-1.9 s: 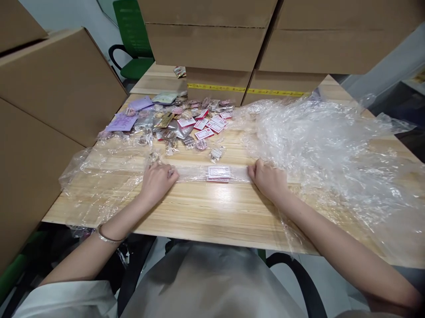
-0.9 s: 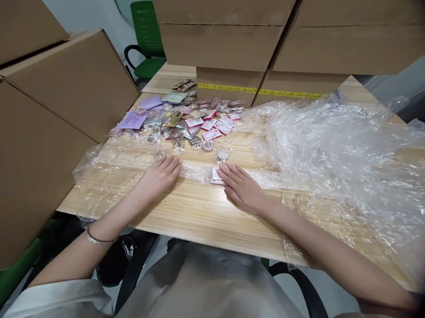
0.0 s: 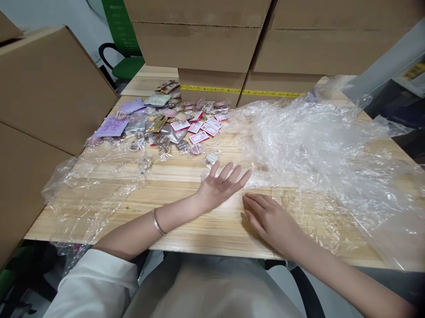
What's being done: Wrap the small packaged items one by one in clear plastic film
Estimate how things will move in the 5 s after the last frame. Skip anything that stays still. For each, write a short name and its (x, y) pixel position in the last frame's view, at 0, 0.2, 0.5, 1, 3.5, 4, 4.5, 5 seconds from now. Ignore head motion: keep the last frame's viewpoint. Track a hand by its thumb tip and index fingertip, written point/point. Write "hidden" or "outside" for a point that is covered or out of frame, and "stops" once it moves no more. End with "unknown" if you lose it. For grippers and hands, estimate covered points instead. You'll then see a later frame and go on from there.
red and white packet in clear film: (211, 176) (220, 177) (220, 177) (223, 178) hidden hidden hidden hidden
heap of clear plastic film: (309, 150) (309, 150) (309, 150) (309, 150) (309, 150) (309, 150) (283, 138) (303, 132)
left hand: (231, 182)/(245, 174) (227, 184)/(228, 183) (228, 192)/(231, 179) (216, 185)/(222, 178) (237, 182)/(241, 173) (236, 180)/(239, 173) (236, 182)/(240, 175) (239, 174)/(242, 171)
right hand: (247, 210)/(240, 201) (232, 211)/(233, 187) (232, 201)/(235, 186) (230, 180)/(228, 179) unknown

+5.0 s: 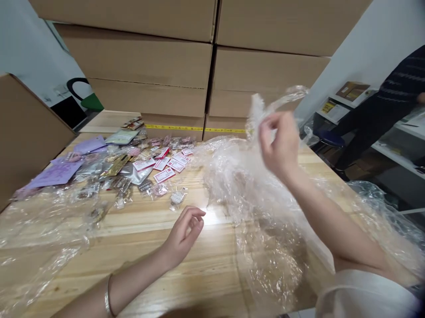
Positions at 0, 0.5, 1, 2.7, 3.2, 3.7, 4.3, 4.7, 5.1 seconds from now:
large clear plastic film sheet: (260, 128) (185, 192) (191, 214) (157, 282) (164, 273) (200, 205) (180, 265) (186, 255) (190, 246)
crumpled scrap of clear film: hidden hidden hidden hidden hidden hidden (102, 274) (131, 244) (37, 180)
heap of clear plastic film: (246, 181) (268, 193) (288, 186) (279, 183) stops
left hand: (201, 221)/(206, 215) (181, 220)/(179, 215) (161, 229)/(175, 226) (107, 187)/(127, 209) (58, 215)/(89, 204) (47, 249)/(70, 238) (128, 249)/(145, 241) (133, 236)/(139, 230) (91, 179)/(86, 183)
right hand: (260, 131)/(254, 133) (200, 235)/(187, 211) (241, 178)/(241, 170) (198, 225)/(208, 227) (263, 216)/(277, 222) unknown

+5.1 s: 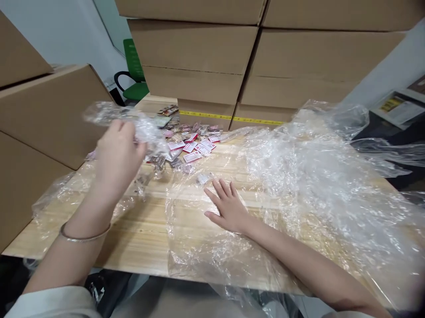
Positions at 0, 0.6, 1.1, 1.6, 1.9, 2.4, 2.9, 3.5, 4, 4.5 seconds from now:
large clear plastic film sheet: (212, 216) (212, 216) (212, 216) (212, 216) (212, 216) (212, 216) (212, 216) (212, 216) (212, 216) (223, 213)
crumpled scrap of clear film: (133, 125) (212, 132) (208, 127) stops
left hand: (145, 144)/(142, 145) (203, 147)/(201, 144) (177, 141)/(171, 131) (188, 142)/(191, 136) (178, 140)/(181, 131) (174, 139)/(167, 137) (184, 138)/(183, 139) (190, 214)/(205, 204) (184, 231)/(199, 227) (175, 202)/(174, 212)

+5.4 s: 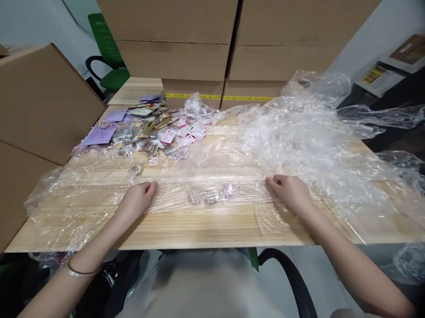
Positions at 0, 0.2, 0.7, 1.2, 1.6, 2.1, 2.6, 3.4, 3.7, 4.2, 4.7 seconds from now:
large clear plastic film sheet: (212, 191) (213, 191) (210, 190) (206, 184) (206, 188) (205, 184) (211, 182) (209, 182) (221, 182) (221, 182) (212, 180)
small clear bag of gold trinkets: (203, 196) (203, 196) (203, 196) (196, 187) (200, 190) (199, 185) hidden hidden hidden hidden hidden
left hand: (157, 183)/(150, 196) (157, 192)/(154, 183) (162, 196)/(172, 189) (153, 178)/(149, 189) (166, 205)/(175, 191) (157, 185)/(158, 187) (186, 207)/(193, 184) (156, 193)/(167, 181) (189, 188)/(197, 180) (204, 193)/(206, 180) (202, 193)/(210, 184)
right hand: (269, 178)/(280, 191) (274, 185)/(275, 175) (257, 196)/(241, 186) (254, 177)/(260, 186) (254, 199)/(238, 183) (253, 179)/(250, 180) (247, 193)/(235, 177) (199, 208)/(191, 184) (193, 208)/(189, 188) (234, 208)/(242, 201) (218, 175)/(211, 158)

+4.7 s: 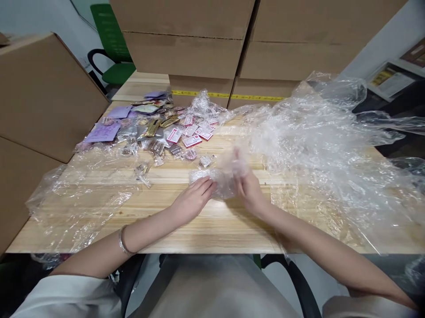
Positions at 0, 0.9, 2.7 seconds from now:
heap of clear plastic film: (309, 141) (309, 141) (322, 139)
left hand: (210, 195)/(218, 186) (209, 198)/(220, 186) (327, 140)/(333, 114)
right hand: (229, 178)/(221, 159) (214, 160)/(203, 153) unknown

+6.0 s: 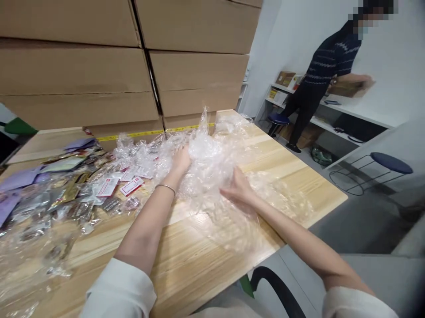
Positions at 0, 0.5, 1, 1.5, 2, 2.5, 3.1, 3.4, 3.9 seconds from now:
heap of clear plastic film: (211, 168) (169, 104) (170, 148) (168, 146) (152, 153) (157, 150) stops
small clear plastic film sheet: hidden hidden hidden hidden hidden (138, 200) (165, 210) (177, 229) (176, 239)
left hand: (192, 159)/(189, 146) (163, 131)/(150, 115) (157, 160)/(163, 148) (148, 161)/(153, 135) (131, 179)/(149, 185) (127, 168)/(122, 171) (141, 234)/(147, 229) (161, 251)/(172, 253) (126, 252)/(142, 245)

